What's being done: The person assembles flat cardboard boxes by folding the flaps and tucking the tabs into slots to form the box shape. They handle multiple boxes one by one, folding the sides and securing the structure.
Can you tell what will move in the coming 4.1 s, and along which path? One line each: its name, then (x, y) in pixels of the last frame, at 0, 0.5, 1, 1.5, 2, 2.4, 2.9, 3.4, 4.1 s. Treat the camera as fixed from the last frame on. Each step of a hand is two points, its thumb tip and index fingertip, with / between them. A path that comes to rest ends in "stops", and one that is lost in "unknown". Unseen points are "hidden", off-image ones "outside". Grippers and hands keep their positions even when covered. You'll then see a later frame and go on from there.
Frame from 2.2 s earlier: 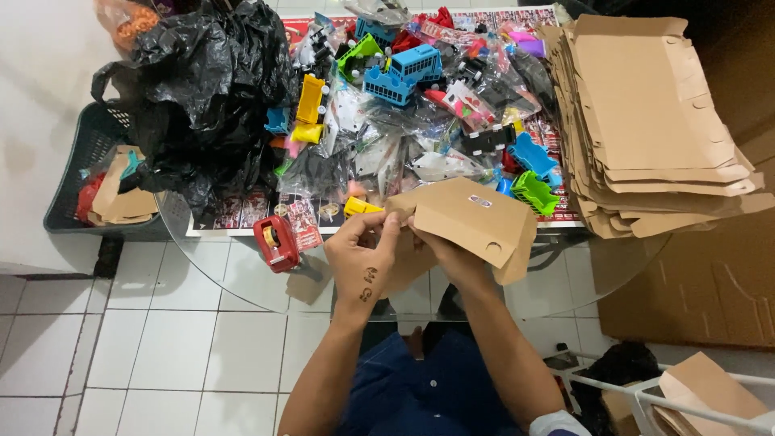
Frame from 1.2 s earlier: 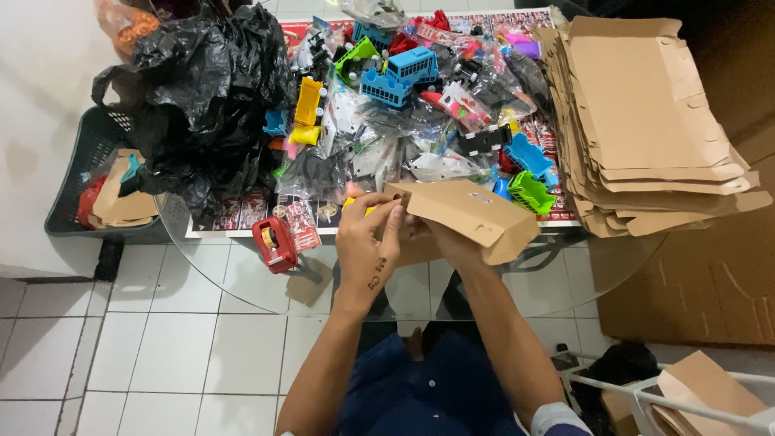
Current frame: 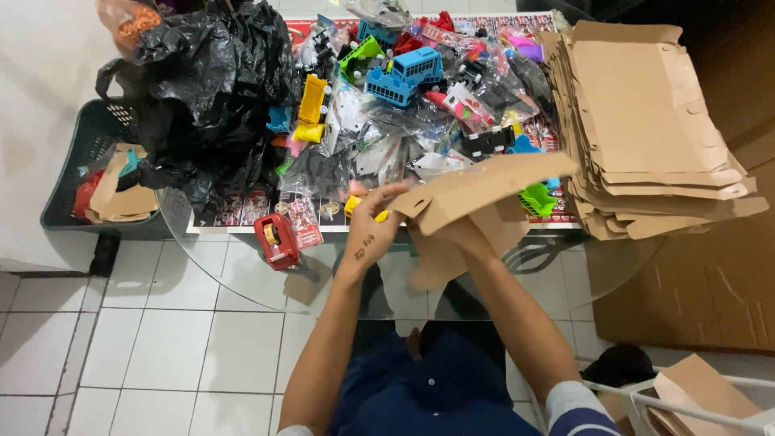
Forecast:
brown cardboard box: (472, 212) (449, 192) (443, 201) (442, 195) (431, 212) (433, 221) (430, 196) stops
left hand: (407, 203)/(409, 185) (386, 181)/(393, 188) (394, 191)/(397, 204) (389, 203)/(387, 205) (380, 200)/(385, 199) (377, 195)/(379, 184) (390, 186)/(355, 168) (399, 222)/(367, 169) (385, 186)/(383, 181)
right hand: (394, 204)/(408, 220) (397, 214)/(399, 208) (387, 219)/(394, 232) (388, 233)/(402, 246) (459, 209)/(457, 185) (431, 248)/(431, 181) (439, 190)/(439, 193) (472, 197)/(503, 163) (487, 184)/(484, 179)

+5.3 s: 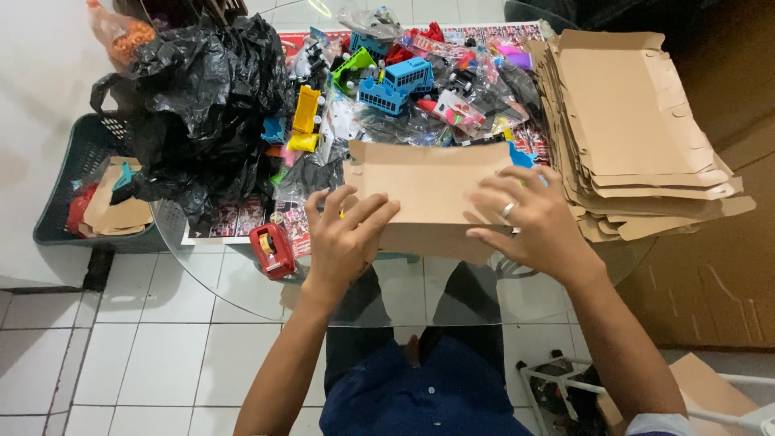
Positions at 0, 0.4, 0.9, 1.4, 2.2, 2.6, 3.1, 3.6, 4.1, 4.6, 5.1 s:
brown cardboard box: (429, 200) (440, 216) (425, 216) (436, 231) (430, 242) (438, 246) (442, 233) (435, 238) (438, 228) (440, 235) (437, 234)
left hand: (386, 212)/(396, 205) (390, 233)/(402, 229) (348, 196)/(314, 132) (367, 193)/(368, 182) (422, 200)/(430, 201) (378, 196)/(379, 196) (371, 183)/(373, 145) (382, 211)/(369, 178) (364, 192)/(369, 163) (393, 193)/(371, 158) (374, 177)/(380, 168)
right hand: (469, 227)/(471, 199) (492, 185)/(488, 179) (503, 181)/(497, 183) (518, 189)/(498, 203) (447, 204)/(443, 197) (491, 194)/(482, 194) (510, 167)/(508, 168) (498, 207)/(496, 144) (510, 151)/(506, 179) (489, 163)/(490, 159) (501, 149)/(496, 163)

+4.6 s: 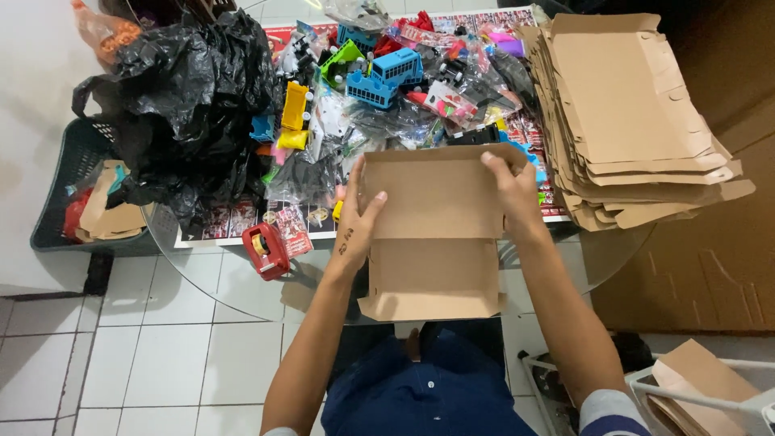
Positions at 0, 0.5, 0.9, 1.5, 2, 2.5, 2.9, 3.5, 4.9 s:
brown cardboard box: (434, 230) (432, 229) (429, 230) (427, 217) (433, 210) (440, 203) (422, 199) (421, 188) (430, 185)
left hand: (385, 189)/(361, 153) (365, 173)/(372, 163) (368, 179)/(377, 202) (353, 171)/(365, 199) (372, 167)/(385, 192) (391, 196)/(388, 209) (362, 176)/(367, 182) (368, 204)/(356, 171) (343, 227)/(363, 178)
right hand: (482, 155)/(483, 151) (494, 140)/(490, 155) (490, 140)/(484, 177) (490, 160)/(494, 205) (494, 140)/(492, 176) (498, 132)/(495, 150) (472, 165)/(481, 190) (550, 181)/(502, 177) (481, 228)/(489, 229)

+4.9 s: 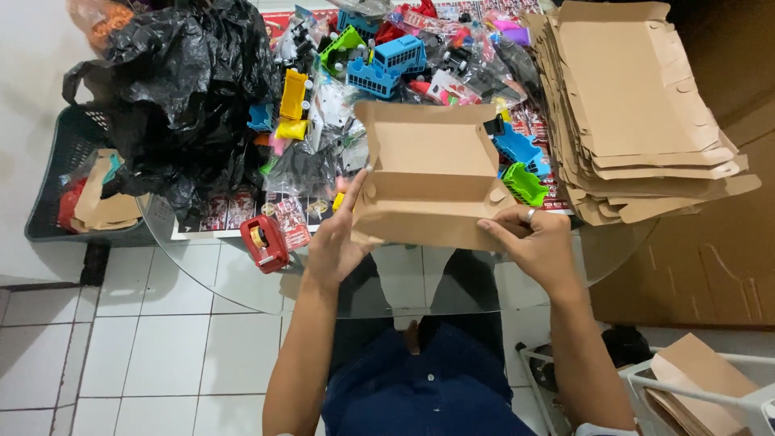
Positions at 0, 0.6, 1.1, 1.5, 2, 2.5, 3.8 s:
brown cardboard box: (431, 178) (428, 183) (449, 175) (446, 149) (455, 139) (461, 124) (465, 119)
left hand: (342, 220)/(362, 170) (358, 216)/(365, 184) (386, 211)/(377, 202) (385, 202)/(375, 200) (408, 195)/(406, 198) (412, 178)/(407, 175) (415, 171)/(416, 173)
right hand: (483, 222)/(491, 223) (477, 244)/(486, 250) (398, 274)/(405, 265) (412, 236)/(414, 241) (416, 209)/(418, 214) (407, 178)/(413, 186) (429, 183)/(424, 181)

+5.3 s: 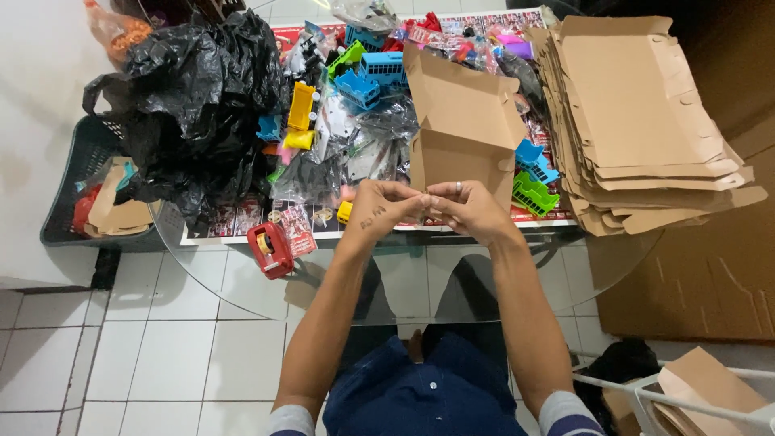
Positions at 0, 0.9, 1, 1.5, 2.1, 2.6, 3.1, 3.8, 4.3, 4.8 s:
brown cardboard box: (465, 133) (469, 139) (470, 140) (467, 148) (465, 160) (444, 161) (441, 160) (435, 148) stops
left hand: (430, 200)/(427, 195) (427, 199)/(422, 185) (426, 199)/(422, 181) (427, 180)/(405, 173) (411, 192)/(416, 181) (384, 190)/(395, 184) (465, 226)/(459, 207) (494, 232)/(487, 225) (476, 210)/(469, 214) (464, 211)/(467, 217)
right hand: (431, 203)/(424, 193) (428, 195)/(418, 188) (423, 202)/(412, 187) (418, 215)/(421, 216) (409, 237)/(422, 226) (499, 222)/(516, 188) (510, 198)/(512, 195) (500, 195)/(499, 204) (487, 202)/(490, 208) (496, 200)/(488, 206)

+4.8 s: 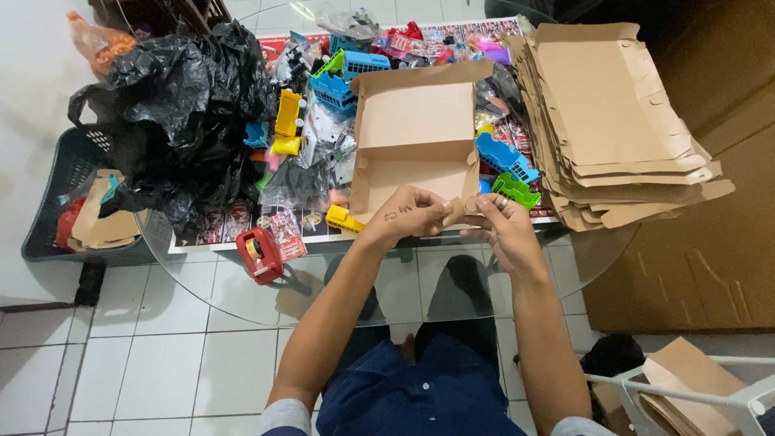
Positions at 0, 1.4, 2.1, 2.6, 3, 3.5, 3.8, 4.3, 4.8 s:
brown cardboard box: (417, 145) (415, 136) (413, 141) (412, 140) (411, 143) (413, 143) (409, 151) (416, 159) (424, 171)
left hand: (448, 209)/(451, 215) (446, 211)/(445, 221) (454, 202)/(455, 206) (453, 206)/(459, 199) (448, 201)/(456, 201) (459, 199)/(463, 196) (454, 203)/(459, 199) (454, 206)/(454, 191) (466, 221)/(460, 201)
right hand: (479, 198)/(471, 204) (468, 196)/(470, 201) (463, 198)/(464, 200) (459, 203)/(458, 206) (463, 201)/(460, 199) (463, 205)/(465, 211) (459, 207)/(464, 220) (457, 213)/(466, 223) (477, 239)/(477, 233)

